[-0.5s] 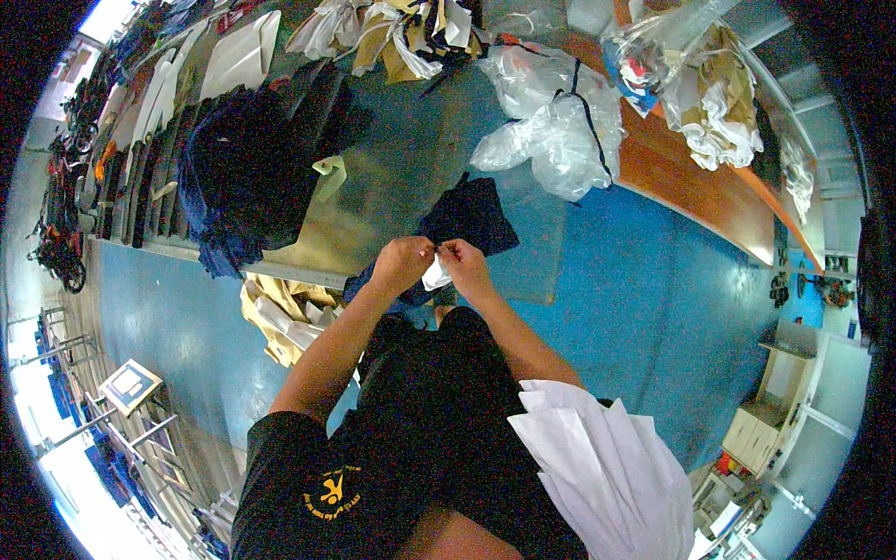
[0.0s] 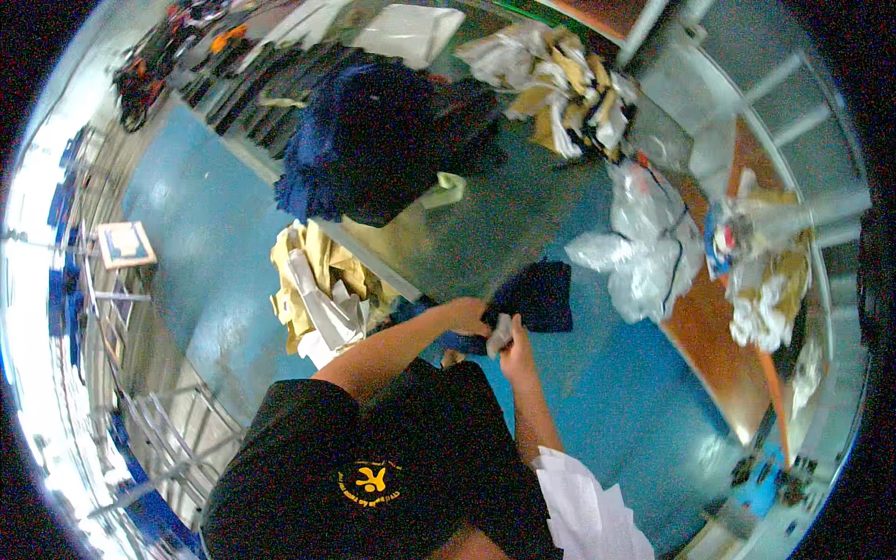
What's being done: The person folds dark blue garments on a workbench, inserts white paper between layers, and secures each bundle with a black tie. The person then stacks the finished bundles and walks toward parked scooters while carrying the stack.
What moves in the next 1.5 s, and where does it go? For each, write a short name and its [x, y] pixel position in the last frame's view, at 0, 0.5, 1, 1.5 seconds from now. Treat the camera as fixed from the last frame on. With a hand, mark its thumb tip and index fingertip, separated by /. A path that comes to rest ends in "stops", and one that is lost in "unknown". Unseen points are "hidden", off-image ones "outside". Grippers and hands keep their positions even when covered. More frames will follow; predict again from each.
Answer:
dark blue garment bundle with white paper: [504, 314] [309, 285] [256, 340] [239, 311]
left hand: [487, 333]/[475, 321] [319, 287]/[340, 285] [265, 321]/[271, 312] [241, 294]/[246, 289]
right hand: [516, 320]/[505, 320] [294, 330]/[303, 299] [313, 134]/[349, 111] [324, 84]/[350, 63]

